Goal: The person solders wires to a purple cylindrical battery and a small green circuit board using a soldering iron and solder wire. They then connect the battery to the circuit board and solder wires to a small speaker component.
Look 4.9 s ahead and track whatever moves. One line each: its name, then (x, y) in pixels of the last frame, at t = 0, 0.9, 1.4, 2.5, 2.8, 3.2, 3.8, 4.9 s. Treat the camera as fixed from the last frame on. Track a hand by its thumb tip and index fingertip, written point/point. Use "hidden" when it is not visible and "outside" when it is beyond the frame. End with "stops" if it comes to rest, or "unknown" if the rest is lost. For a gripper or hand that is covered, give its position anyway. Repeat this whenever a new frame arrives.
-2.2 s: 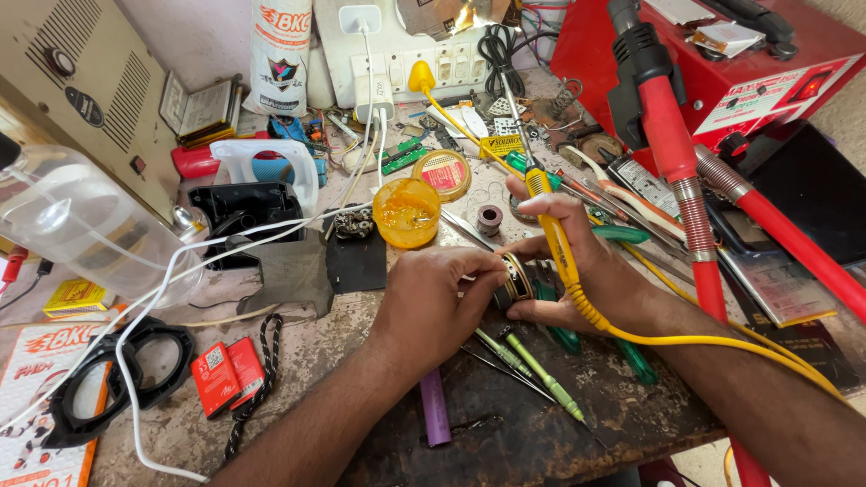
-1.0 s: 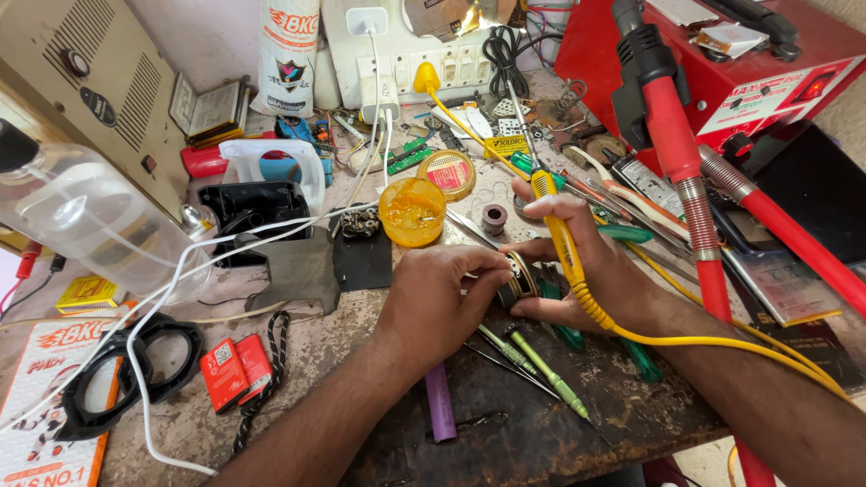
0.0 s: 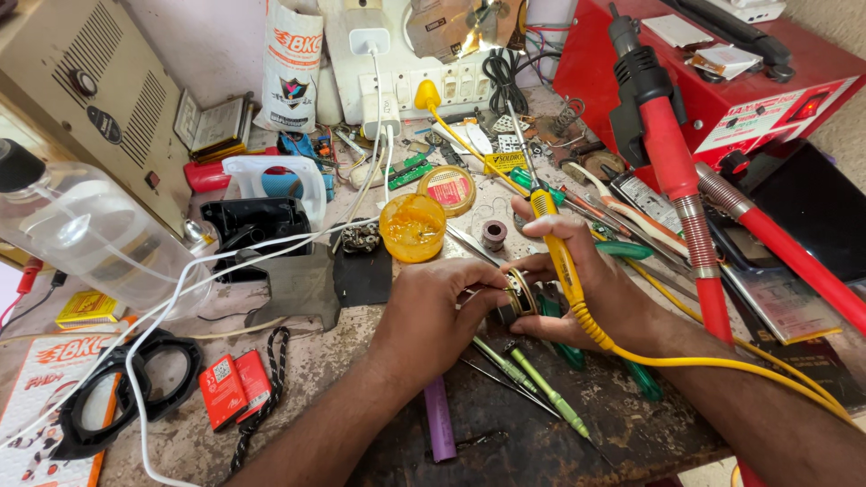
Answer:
yellow soldering iron: (553, 234) (549, 243) (771, 245) (717, 296) (714, 279) (700, 262) (686, 239) (657, 208)
small round speaker: (516, 295) (518, 300) (515, 302) (514, 310) stops
left hand: (503, 299)/(500, 282) (500, 305)/(498, 291) (504, 304)/(500, 296) stops
right hand: (516, 329)/(528, 240) (518, 337)/(525, 245) (819, 272)/(788, 239) (697, 284)/(701, 271) (688, 263)/(691, 257) (677, 243)/(679, 237) (663, 219)/(664, 216) (624, 195)/(631, 217)

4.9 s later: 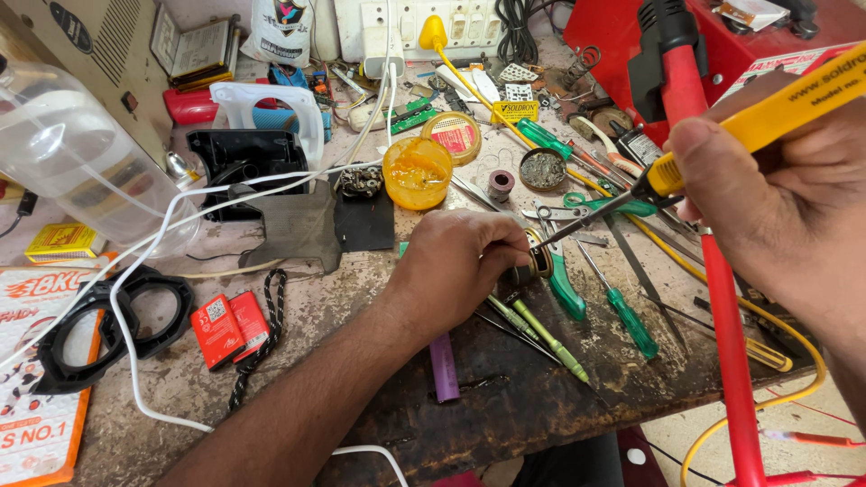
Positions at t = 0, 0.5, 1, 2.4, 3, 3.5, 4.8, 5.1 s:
yellow soldering iron: (724, 139) (726, 137) (725, 137) outside outside (663, 50) stops
small round speaker: (532, 258) (532, 258) (533, 258) (533, 257) (534, 253) (533, 254) (545, 236) (581, 302)
left hand: (524, 256)/(520, 247) (526, 258)/(520, 250) (523, 257)/(523, 251) (529, 259)/(523, 249) (526, 258)/(523, 249) (529, 258)/(524, 247) (559, 290)/(532, 173) (386, 126)/(443, 113)
right hand: (687, 124)/(682, 154) (686, 125)/(680, 153) (684, 125)/(678, 153) outside outside (574, 168)/(615, 103) (546, 278)/(539, 200) (585, 362)/(585, 239)

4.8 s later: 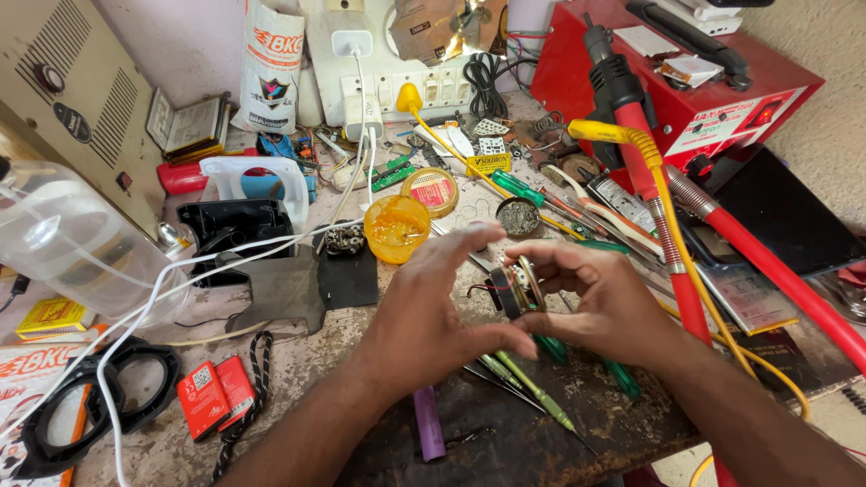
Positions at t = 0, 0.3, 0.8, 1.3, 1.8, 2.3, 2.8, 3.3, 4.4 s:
small round speaker: (516, 288) (542, 357) (576, 431) (516, 316) (477, 240) (484, 242) (485, 247) (484, 250) (506, 226)
thin red and black wire pair: (478, 288) hidden hidden hidden hidden hidden hidden hidden (470, 235)
left hand: (526, 344)/(493, 234) (350, 207)/(408, 185) (363, 208)/(414, 202) (389, 213)/(444, 234) (492, 283)/(464, 222) (480, 266)/(469, 235) (471, 262)/(470, 248) (465, 261)/(465, 247) (452, 253)/(460, 242)
right hand: (520, 328)/(508, 253) (552, 417)/(540, 297) (636, 444)/(597, 398) (636, 444)/(580, 382) (485, 273)/(475, 208) (481, 278)/(478, 214) (482, 284)/(477, 218) (481, 288)/(471, 220) (505, 261)/(502, 193)

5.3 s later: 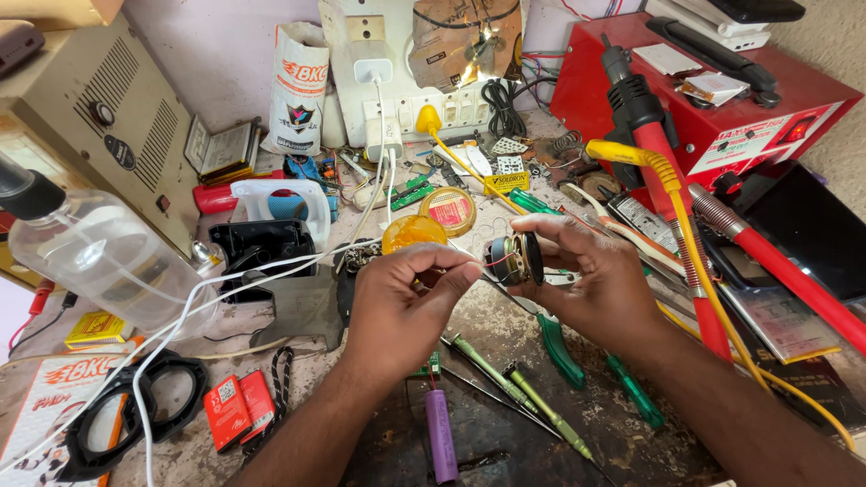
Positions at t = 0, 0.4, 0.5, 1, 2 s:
small round speaker: (514, 258) (510, 264) (509, 264) (502, 304) (496, 300)
thin red and black wire pair: (483, 268) (476, 274) (474, 276) (442, 290) (438, 295)
left hand: (476, 272)/(473, 271) (465, 268)/(464, 271) (464, 268)/(463, 273) (413, 296)/(415, 280) (396, 295)/(405, 275)
right hand: (515, 292)/(517, 225) (512, 296)/(511, 231) (511, 298)/(509, 232) (503, 344)/(492, 279) (500, 336)/(488, 276)

